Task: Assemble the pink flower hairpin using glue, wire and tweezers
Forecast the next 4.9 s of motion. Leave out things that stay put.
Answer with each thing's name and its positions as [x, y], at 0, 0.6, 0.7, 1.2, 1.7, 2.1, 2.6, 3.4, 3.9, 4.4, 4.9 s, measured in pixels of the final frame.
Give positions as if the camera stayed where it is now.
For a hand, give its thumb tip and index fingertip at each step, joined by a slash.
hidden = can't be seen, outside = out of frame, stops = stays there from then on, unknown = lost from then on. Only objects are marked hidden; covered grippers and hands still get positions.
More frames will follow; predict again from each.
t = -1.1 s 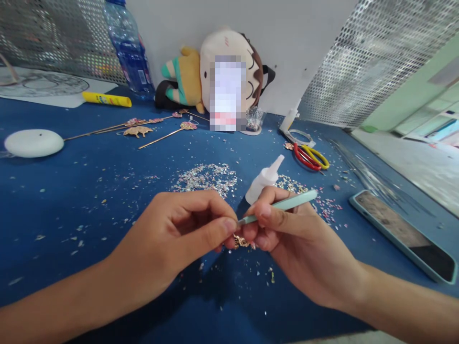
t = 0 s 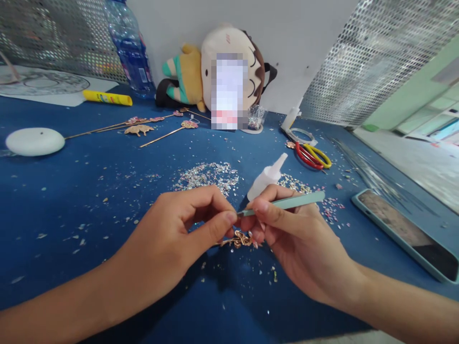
teal tweezers: [283, 204] [281, 205] [281, 205] [286, 208] [290, 208] [288, 209] [292, 206] [294, 202] [292, 201] [294, 200] [295, 198]
left hand: [238, 210]/[234, 235] [240, 218]/[236, 240] [240, 219]/[236, 241] [247, 223]/[245, 240] [243, 212]/[245, 236] [241, 209]/[244, 232] [245, 218]/[253, 242] [241, 223]/[249, 251] [241, 223]/[249, 249] [248, 231]/[261, 262] [245, 233]/[262, 265]
right hand: [249, 198]/[263, 218] [249, 197]/[263, 213] [251, 198]/[265, 214] [262, 195]/[277, 218] [259, 196]/[273, 217] [256, 194]/[269, 215] [259, 194]/[268, 222] [258, 191]/[260, 218] [253, 192]/[258, 228] [262, 186]/[262, 223] [260, 187]/[273, 233]

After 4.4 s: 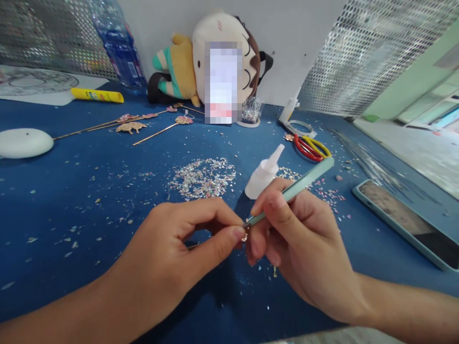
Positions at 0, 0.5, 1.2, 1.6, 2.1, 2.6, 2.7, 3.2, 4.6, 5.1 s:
teal tweezers: [290, 193] [291, 190] [292, 194] [296, 199] [295, 199] [378, 167] [390, 126] [267, 153] hidden [275, 157]
white glue bottle with yellow label: [263, 175] [263, 175] [263, 175] [263, 175] [263, 175] [263, 175] [263, 175] [263, 175] [266, 157] [257, 174]
short thin wire: hidden hidden hidden hidden hidden [262, 216] [262, 216] [256, 217] [256, 215] [244, 214]
left hand: [243, 227]/[257, 259] [241, 229]/[259, 262] [242, 242]/[257, 266] [240, 248]/[272, 274] [247, 244]/[266, 275] [237, 220]/[252, 245] [234, 219]/[252, 244] [232, 213]/[237, 235] [238, 216]/[240, 231] [240, 211]/[244, 228]
right hand: [256, 179]/[257, 218] [254, 180]/[269, 229] [254, 182]/[266, 232] [250, 193]/[264, 234] [267, 183]/[270, 228] [330, 143]/[333, 188] [320, 126]/[329, 164] [272, 158]/[269, 154] [265, 165]/[266, 155] [257, 207]/[245, 214]

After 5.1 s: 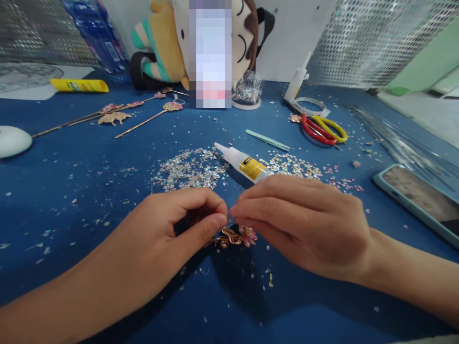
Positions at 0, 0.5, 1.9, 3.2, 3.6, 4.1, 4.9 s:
pink flower hairpin with gold stem: [231, 237] [231, 237] [231, 237] [230, 221] [230, 220] [230, 220] [230, 216]
left hand: [225, 212]/[231, 232] [245, 190]/[238, 203] [224, 206]/[228, 225] [214, 220]/[211, 241] [213, 211]/[218, 224] [218, 213]/[224, 217] [220, 217]/[225, 214]
right hand: [243, 208]/[230, 215] [233, 213]/[237, 230] [235, 212]/[235, 230] [243, 206]/[253, 221] [252, 205]/[252, 224] [254, 204]/[250, 220] [254, 200]/[252, 217]

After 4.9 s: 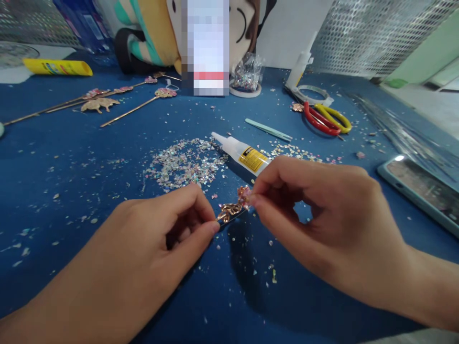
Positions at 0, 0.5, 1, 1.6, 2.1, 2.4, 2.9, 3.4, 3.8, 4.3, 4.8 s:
teal tweezers: [269, 130] [269, 130] [269, 130] [252, 78] [238, 142] [238, 148] [236, 148] [237, 144] [239, 142] [239, 141] [230, 143]
pink flower hairpin with gold stem: [231, 210] [225, 206] [227, 209] [218, 214] [215, 215] [215, 214] [213, 214] [214, 213] stops
left hand: [220, 211]/[226, 208] [228, 227]/[230, 239] [221, 209]/[219, 240] [214, 205]/[211, 234] [209, 198]/[212, 221] [207, 198]/[212, 220] [201, 191]/[207, 214] [215, 182]/[218, 196] [204, 191]/[206, 217] [202, 190]/[204, 215] [202, 194]/[207, 210]
right hand: [259, 193]/[257, 212] [246, 241]/[253, 264] [280, 127]/[266, 128] [256, 91]/[247, 84] [216, 173]/[223, 157] [211, 177]/[221, 161] [211, 176]/[222, 157] [209, 171]/[221, 150] [209, 170]/[225, 150] [206, 168]/[224, 148] [214, 170]/[225, 156]

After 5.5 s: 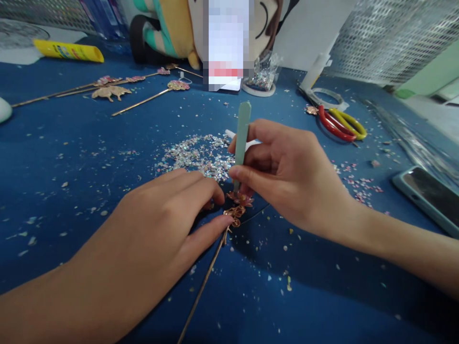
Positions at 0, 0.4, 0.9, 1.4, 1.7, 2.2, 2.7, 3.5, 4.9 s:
teal tweezers: [241, 146] [239, 147] [241, 144] [243, 143] [242, 145] [239, 145] [239, 144] [266, 101] [252, 172]
left hand: [240, 199]/[228, 199] [224, 205]/[221, 220] [226, 196]/[222, 221] [226, 191]/[221, 213] [229, 191]/[223, 207] [229, 204]/[226, 210] [222, 205]/[216, 218] [227, 207]/[225, 209] [228, 207]/[227, 222]
right hand: [230, 171]/[234, 164] [229, 171]/[232, 162] [235, 170]/[233, 159] [235, 168]/[233, 155] [234, 170]/[232, 158] [237, 171]/[231, 160] [235, 171]/[231, 161] [260, 154]/[256, 147] [256, 196]/[254, 196]

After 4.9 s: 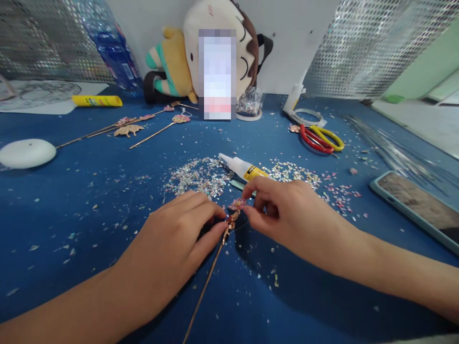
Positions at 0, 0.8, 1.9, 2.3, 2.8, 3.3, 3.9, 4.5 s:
pink flower hairpin with gold stem: [232, 221] [246, 226] [248, 237] [247, 235] [245, 234] [246, 234] stops
left hand: [221, 216]/[222, 230] [219, 221]/[226, 241] [238, 252]/[237, 232] [273, 245]/[264, 214] [261, 247]/[258, 221] [210, 233]/[232, 229] [229, 229]/[238, 231] [227, 245]/[231, 230]
right hand: [245, 206]/[242, 207] [241, 237]/[251, 198] [247, 243]/[246, 219] [247, 241]/[244, 219] [249, 239]/[249, 217] [247, 237]/[244, 217] [249, 236]/[244, 216] [225, 226]/[223, 185]

